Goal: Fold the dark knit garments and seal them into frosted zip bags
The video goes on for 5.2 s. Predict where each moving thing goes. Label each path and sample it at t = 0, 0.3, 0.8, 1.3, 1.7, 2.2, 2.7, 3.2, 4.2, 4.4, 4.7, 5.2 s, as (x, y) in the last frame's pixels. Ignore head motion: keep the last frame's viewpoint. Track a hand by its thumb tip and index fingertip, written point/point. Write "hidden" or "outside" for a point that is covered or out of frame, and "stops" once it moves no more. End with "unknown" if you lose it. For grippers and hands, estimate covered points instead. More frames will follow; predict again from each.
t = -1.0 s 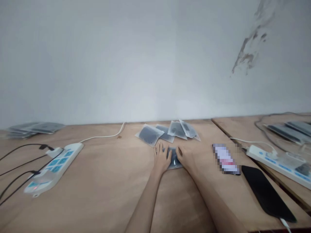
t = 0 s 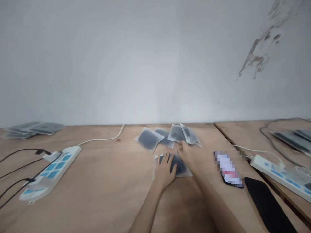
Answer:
frosted zip bag with white label: (176, 133) (176, 132) (184, 154) (179, 207) (175, 207) (177, 191) (179, 202) (172, 193) (117, 200) stops
black knit garment: (177, 134) (177, 132) (183, 156) (179, 210) (173, 210) (177, 194) (179, 200) (175, 198) (182, 205) (182, 204) (182, 203) (177, 207)
left hand: (176, 166)/(175, 156) (176, 166)/(175, 156) (155, 154)/(155, 149) (166, 195)/(165, 191) (160, 195)/(161, 197) (152, 189)/(155, 185) (157, 197)/(161, 196) (152, 188)/(156, 182) (154, 201)/(152, 197) (173, 206)/(168, 197) (168, 201)/(167, 194) (164, 199)/(163, 199)
right hand: (180, 148)/(178, 145) (177, 140)/(174, 140) (205, 153)/(205, 151) (187, 199)/(183, 186) (175, 193)/(173, 198) (208, 191)/(203, 188) (189, 201)/(180, 191) (182, 186)/(175, 183) (197, 198)/(198, 190) (194, 192)/(194, 187) (194, 192)/(197, 184) (188, 202)/(189, 196)

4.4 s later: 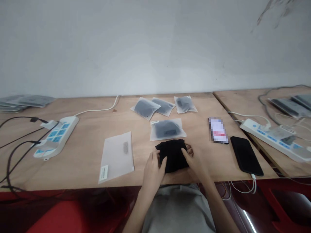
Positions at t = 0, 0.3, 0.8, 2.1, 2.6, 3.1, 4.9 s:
black knit garment: (172, 155) (172, 155) (168, 157) (186, 159) (184, 158) (186, 154) (180, 158)
left hand: (165, 157)/(161, 152) (161, 155)/(160, 151) (157, 152)/(157, 153) (169, 160)/(168, 152) (169, 159)/(171, 166) (162, 158)/(158, 164) (150, 157)/(144, 150)
right hand: (183, 148)/(184, 145) (183, 147)/(187, 142) (177, 154)/(178, 151) (203, 159)/(206, 154) (195, 168)/(187, 158) (212, 159)/(216, 152) unknown

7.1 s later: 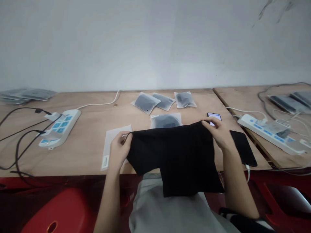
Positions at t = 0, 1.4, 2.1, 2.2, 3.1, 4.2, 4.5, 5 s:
black knit garment: (176, 155) (172, 152) (169, 136) (169, 136) (168, 148) (159, 149) (156, 149) (152, 149)
left hand: (132, 133)/(131, 134) (144, 130)/(147, 127) (141, 117)/(141, 116) (140, 121)/(141, 120) (170, 153)/(174, 148) (158, 144)/(155, 139) (146, 147)/(140, 137) (155, 152)/(157, 150)

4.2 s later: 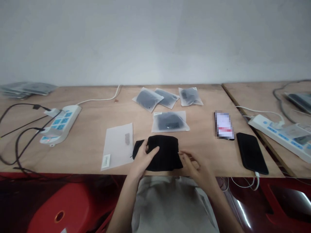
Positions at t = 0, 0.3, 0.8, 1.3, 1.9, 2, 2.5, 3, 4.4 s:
frosted zip bag with white label: (118, 146) (118, 146) (118, 146) (118, 146) (118, 146) (118, 146) (118, 146) (117, 145) (145, 135)
black knit garment: (160, 153) (157, 153) (154, 152) (172, 149) (162, 152) (162, 153) (163, 150) (171, 152) (161, 159)
left hand: (160, 146)/(157, 140) (147, 149)/(140, 137) (156, 154)/(158, 152) (174, 140)/(178, 147) (160, 142)/(161, 139) (160, 143)/(162, 140) (155, 143)/(152, 138) (137, 144)/(128, 142) (147, 155)/(145, 138)
right hand: (185, 156)/(180, 151) (168, 167)/(158, 161) (167, 151)/(170, 148) (180, 151)/(179, 146) (176, 149)/(175, 146) (173, 147)/(172, 143) (166, 147)/(171, 139) (174, 148)/(175, 140) (162, 153)/(156, 144)

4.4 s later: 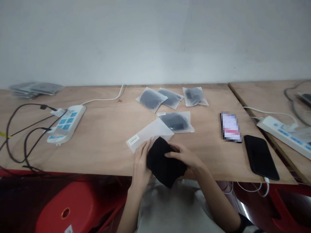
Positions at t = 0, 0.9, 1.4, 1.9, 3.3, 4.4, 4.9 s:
frosted zip bag with white label: (149, 136) (145, 143) (147, 142) (146, 144) (145, 148) (151, 152) (136, 150)
black knit garment: (166, 162) (158, 156) (152, 138) hidden (147, 146) (152, 148) (138, 146)
left hand: (151, 156)/(150, 140) (149, 166)/(150, 147) (161, 163)/(150, 144) (158, 159)/(148, 140) (148, 169)/(146, 178) (146, 175)/(144, 181) (127, 171)/(128, 173)
right hand: (167, 155)/(161, 146) (156, 149)/(154, 141) (150, 142)/(155, 130) unknown

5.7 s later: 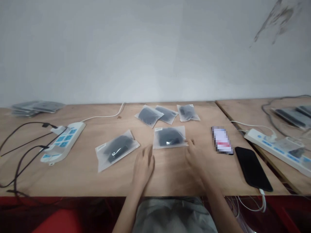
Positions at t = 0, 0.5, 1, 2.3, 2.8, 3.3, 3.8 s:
frosted zip bag with dark garment inside: (170, 137) (170, 139) (176, 151) (172, 161) (174, 162) (173, 163) (164, 167)
left hand: (151, 155)/(151, 145) (152, 146)/(153, 146) (155, 147)/(153, 149) (157, 148)/(153, 146) (160, 150)/(155, 148) (158, 150)/(150, 145) (184, 151)/(186, 153)
right hand: (188, 151)/(182, 142) (191, 145)/(188, 143) (201, 147)/(198, 146) (191, 148)/(188, 151) (195, 148)/(190, 150) (195, 148)/(189, 152) (187, 154)/(182, 154)

